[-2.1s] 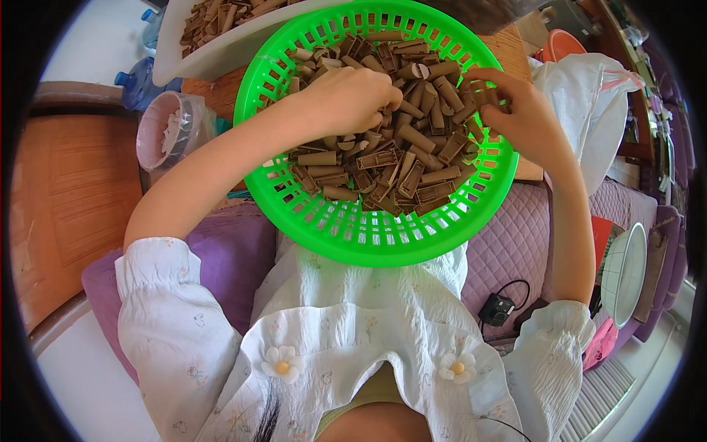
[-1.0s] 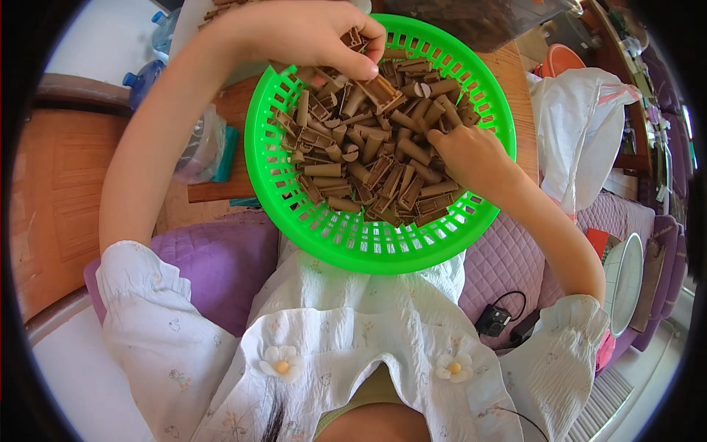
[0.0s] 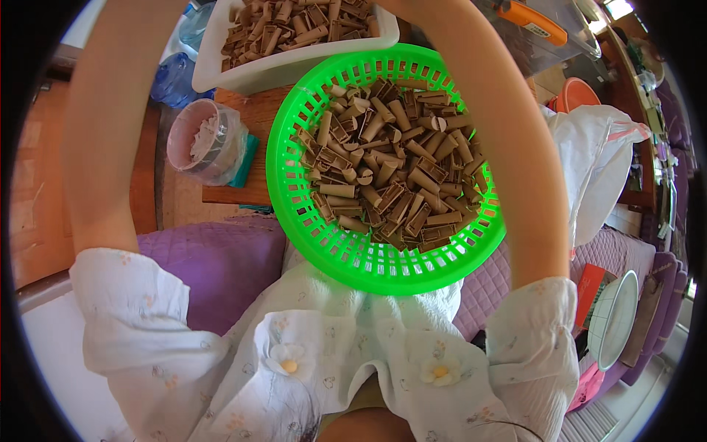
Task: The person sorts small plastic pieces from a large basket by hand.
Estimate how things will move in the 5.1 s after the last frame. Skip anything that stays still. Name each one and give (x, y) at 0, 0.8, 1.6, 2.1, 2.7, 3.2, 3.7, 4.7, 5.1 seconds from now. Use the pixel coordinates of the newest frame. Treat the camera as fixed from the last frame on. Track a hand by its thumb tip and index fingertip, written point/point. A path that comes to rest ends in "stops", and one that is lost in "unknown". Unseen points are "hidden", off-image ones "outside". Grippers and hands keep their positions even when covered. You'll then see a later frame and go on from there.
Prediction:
handful of brown plastic pieces: hidden hidden hidden hidden (397, 128) hidden hidden hidden (329, 133)
handful of brown plastic pieces: hidden hidden hidden hidden hidden hidden (477, 165) (488, 162) (439, 152)
left hand: outside (437, 134)/(446, 122) (461, 130)/(468, 113) (460, 163)/(472, 154) (405, 149)/(400, 139) (372, 139)/(359, 152) (409, 194)/(406, 195) (402, 168)/(413, 166) (337, 147)/(335, 138)
right hand: outside (491, 131)/(487, 115) (499, 105)/(492, 97) (524, 115)/(518, 109) (448, 240)/(443, 219) (455, 201)/(444, 177) (452, 165)/(467, 167) (475, 170)/(478, 149) (436, 161)/(440, 146)

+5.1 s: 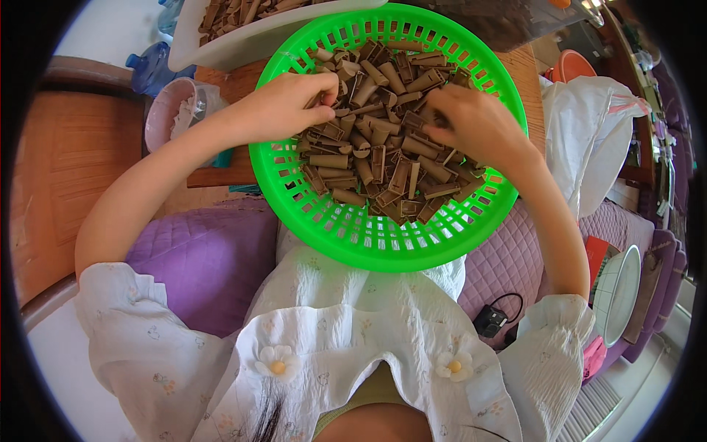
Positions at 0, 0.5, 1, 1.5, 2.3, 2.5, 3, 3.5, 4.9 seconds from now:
handful of brown plastic pieces: (317, 99) (342, 74) (367, 51) (369, 86) (383, 65) (391, 72) (389, 81) (387, 89) hidden
handful of brown plastic pieces: (439, 116) (490, 115) (450, 77) (461, 86) (480, 102) (436, 119) (507, 101) hidden hidden
left hand: (326, 114)/(323, 105) (385, 86)/(400, 72) (379, 70)/(369, 55) (377, 112)/(377, 103) (387, 93)/(378, 72) (385, 99)/(390, 76) (399, 150)/(411, 125) (384, 106)/(387, 91) outside
right hand: (436, 125)/(440, 109) (475, 126)/(477, 103) (443, 78)/(437, 64) (431, 115)/(417, 93) (454, 120)/(448, 82) (432, 133)/(425, 100) (494, 117)/(488, 98) (441, 133)/(445, 113) unknown

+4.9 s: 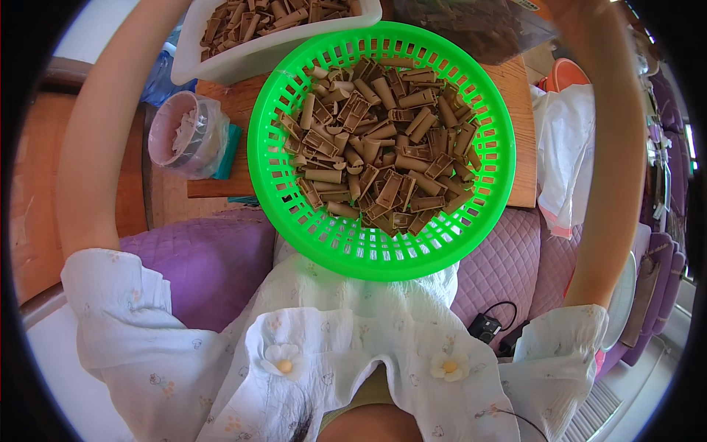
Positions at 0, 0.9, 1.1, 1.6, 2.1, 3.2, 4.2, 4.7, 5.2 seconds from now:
handful of brown plastic pieces: hidden hidden hidden (348, 60) (353, 62) (374, 70) (416, 94) (413, 98) (406, 104)
handful of brown plastic pieces: hidden hidden hidden hidden (391, 104) (479, 101) (486, 105) (498, 102) (493, 101)
left hand: outside (366, 119)/(369, 92) (359, 125)/(368, 93) (347, 72)/(368, 61) (353, 68)/(369, 61) (364, 82)/(367, 69) (405, 101)/(418, 91) (406, 109)/(403, 91) (399, 103)/(401, 87)

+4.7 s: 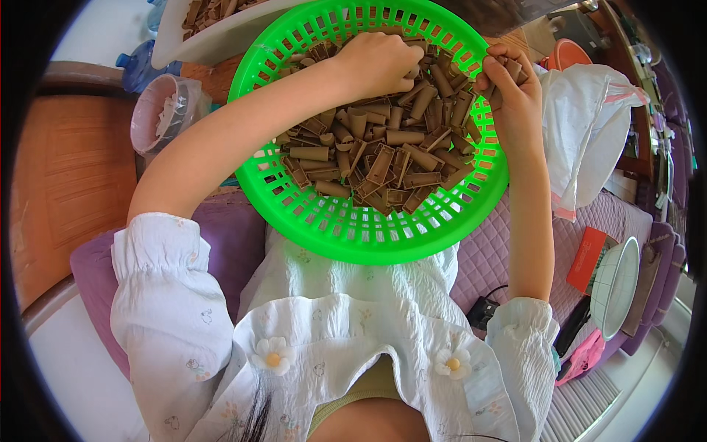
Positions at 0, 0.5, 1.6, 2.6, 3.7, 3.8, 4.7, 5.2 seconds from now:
handful of brown plastic pieces: (413, 70) (405, 76) hidden hidden (472, 105) (472, 102) (473, 89) (405, 134)
handful of brown plastic pieces: (506, 75) (500, 73) (535, 96) (520, 104) (527, 100) (527, 100) (532, 99) (523, 137)
left hand: (405, 81)/(402, 63) (398, 75)/(400, 58) (419, 95)/(421, 71) (407, 68)/(422, 62) (478, 128)/(468, 92) (473, 125)/(470, 91) (480, 103)/(480, 82) (388, 71)/(443, 62)
right hand: (486, 59)/(484, 51) (478, 61)/(477, 53) (532, 66)/(506, 47) (505, 93)/(497, 81) (521, 85)/(506, 71) (521, 83)/(507, 71) (532, 87)/(518, 70) (511, 143)/(499, 98)

